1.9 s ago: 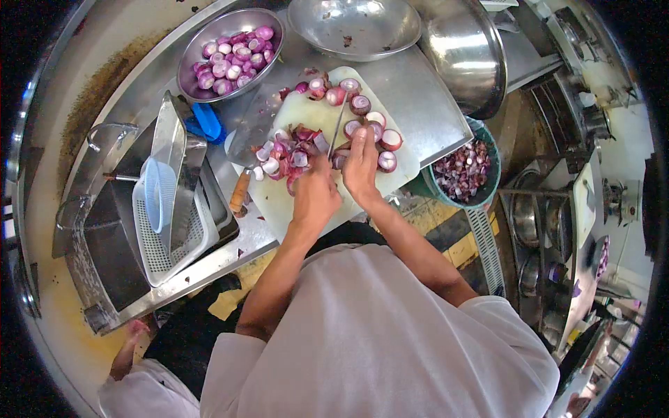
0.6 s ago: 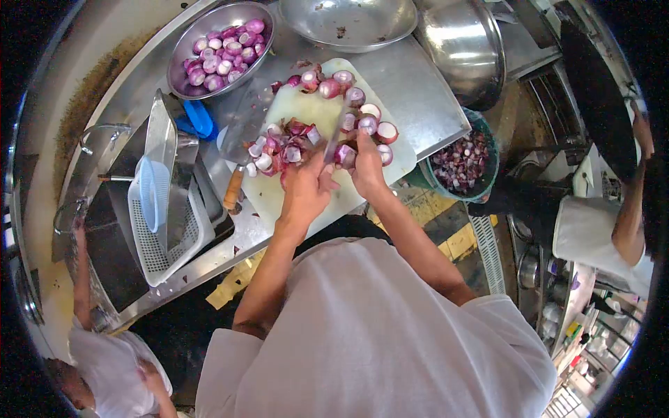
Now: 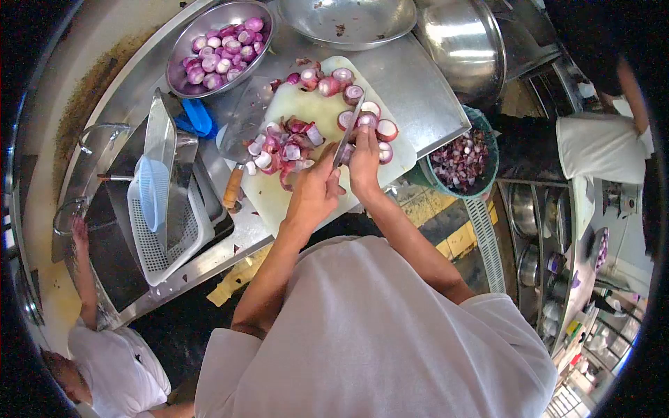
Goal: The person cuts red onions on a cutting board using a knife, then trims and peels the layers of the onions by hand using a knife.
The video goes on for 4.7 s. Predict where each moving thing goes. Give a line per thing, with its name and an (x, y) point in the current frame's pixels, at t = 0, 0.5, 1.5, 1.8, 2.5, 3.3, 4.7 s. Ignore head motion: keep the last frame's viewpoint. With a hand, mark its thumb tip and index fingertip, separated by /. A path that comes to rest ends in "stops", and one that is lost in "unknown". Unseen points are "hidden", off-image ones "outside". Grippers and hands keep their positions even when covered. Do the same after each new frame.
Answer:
knife with wooden handle: (346, 136) (329, 132) (322, 133) (321, 130) (286, 125) (288, 128) (325, 127)
red onion: (345, 154) (339, 158) (334, 154) (332, 159) (328, 157) (329, 145) hidden
red onion: (346, 119) (346, 119) (346, 119) (346, 119) (346, 119) (346, 119) (339, 105)
left hand: (336, 173)/(341, 147) (325, 174)/(325, 150) (312, 169)/(315, 146) (317, 170)/(320, 150) (292, 159)/(289, 145) (284, 164)/(285, 142) (322, 164)/(321, 157)
right hand: (366, 127)/(352, 130) (355, 130)/(346, 140) (338, 154)/(332, 145) (335, 160)/(331, 150) (328, 160)/(322, 142) (338, 140)/(325, 138) (354, 81)/(331, 86)

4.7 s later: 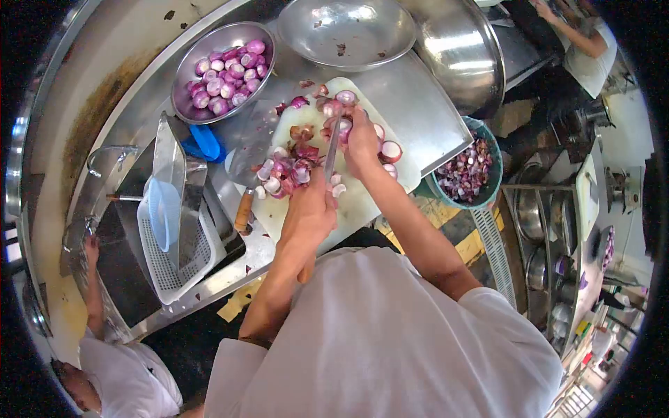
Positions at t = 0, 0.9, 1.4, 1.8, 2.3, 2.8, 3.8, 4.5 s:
knife with wooden handle: (331, 155) (326, 140) (325, 148) (320, 161) (372, 238) (409, 316) (482, 349) (535, 344)
red onion: (344, 129) (337, 145) (335, 153) (331, 171) (404, 253) (443, 328) (471, 376) (543, 369)
left hand: (330, 191)/(329, 184) (326, 174)/(324, 170) (325, 188)/(322, 176) (316, 211)/(313, 196) (352, 257)/(351, 254) (393, 321)/(393, 317) (474, 351)/(472, 349) (533, 343)/(531, 341)
right hand: (357, 107)/(336, 112) (350, 130)/(336, 146) (347, 137)/(340, 150) (342, 156)/(335, 168) (427, 248)/(408, 247) (458, 336)/(452, 330) (479, 384)/(480, 377) (548, 376)/(549, 367)

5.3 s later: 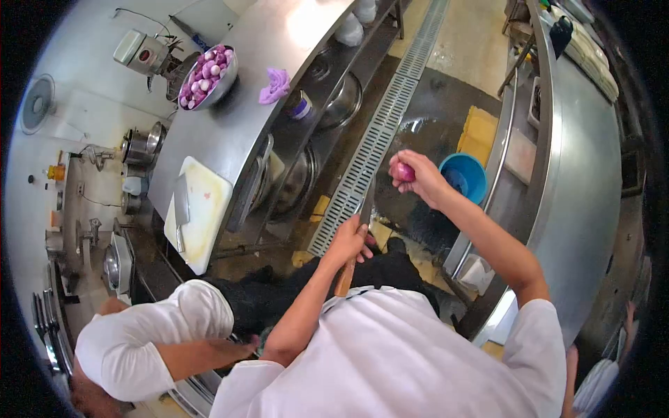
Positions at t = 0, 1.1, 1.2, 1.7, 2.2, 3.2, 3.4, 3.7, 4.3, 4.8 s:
knife with wooden handle: (362, 214) (360, 194) (359, 193) (390, 181) (410, 171) (412, 163) (397, 167) (406, 169) (392, 165) (360, 177)
red onion: (403, 172) (404, 187) (404, 187) (410, 184) (408, 190) (408, 190) (404, 192) (407, 188) (401, 192) (387, 195)
left hand: (366, 226)/(368, 223) (369, 208)/(371, 204) (368, 210)/(370, 206) (390, 209)/(389, 188) (405, 208)/(400, 185) (404, 207)/(400, 183) (396, 205)/(395, 187) (404, 208)/(399, 186) (394, 201)/(395, 188) (372, 207)/(373, 196)
right hand: (402, 152)/(394, 164) (403, 168)/(396, 179) (402, 167)/(395, 178) (415, 162)/(401, 175) (417, 168)/(404, 178) (414, 170)/(405, 180) (411, 172)/(403, 181) (413, 169)/(403, 177) (408, 173)/(398, 179) (397, 175)/(385, 179)

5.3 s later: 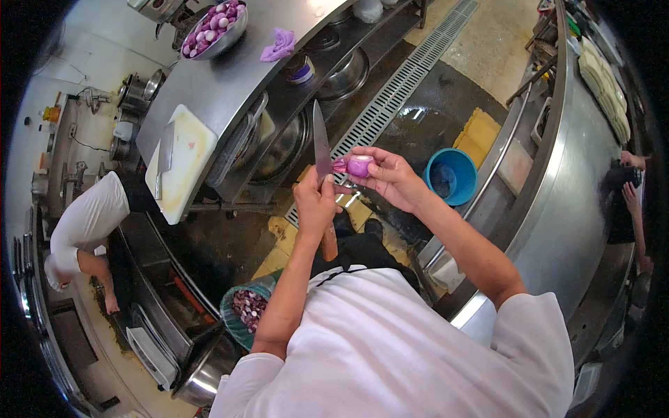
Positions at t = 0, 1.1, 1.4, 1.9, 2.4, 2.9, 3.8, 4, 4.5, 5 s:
knife with wooden handle: (322, 152) (283, 184) (259, 207) (255, 276) (270, 333) (277, 381) outside outside outside outside
red onion: (360, 166) (344, 183) (326, 205) (293, 287) (291, 345) (307, 384) outside outside outside hidden
left hand: (331, 174)/(337, 169) (300, 200)/(304, 196) (278, 224)/(282, 220) (270, 296)/(271, 288) (284, 348)/(284, 342) (292, 390)/(294, 389) outside outside outside outside
right hand: (370, 164)/(354, 149) (355, 172)/(333, 165) (341, 190)/(317, 194) (301, 284)/(291, 277) (297, 346)/(291, 338) (307, 379)/(295, 376) outside outside outside (232, 375)/(224, 366)

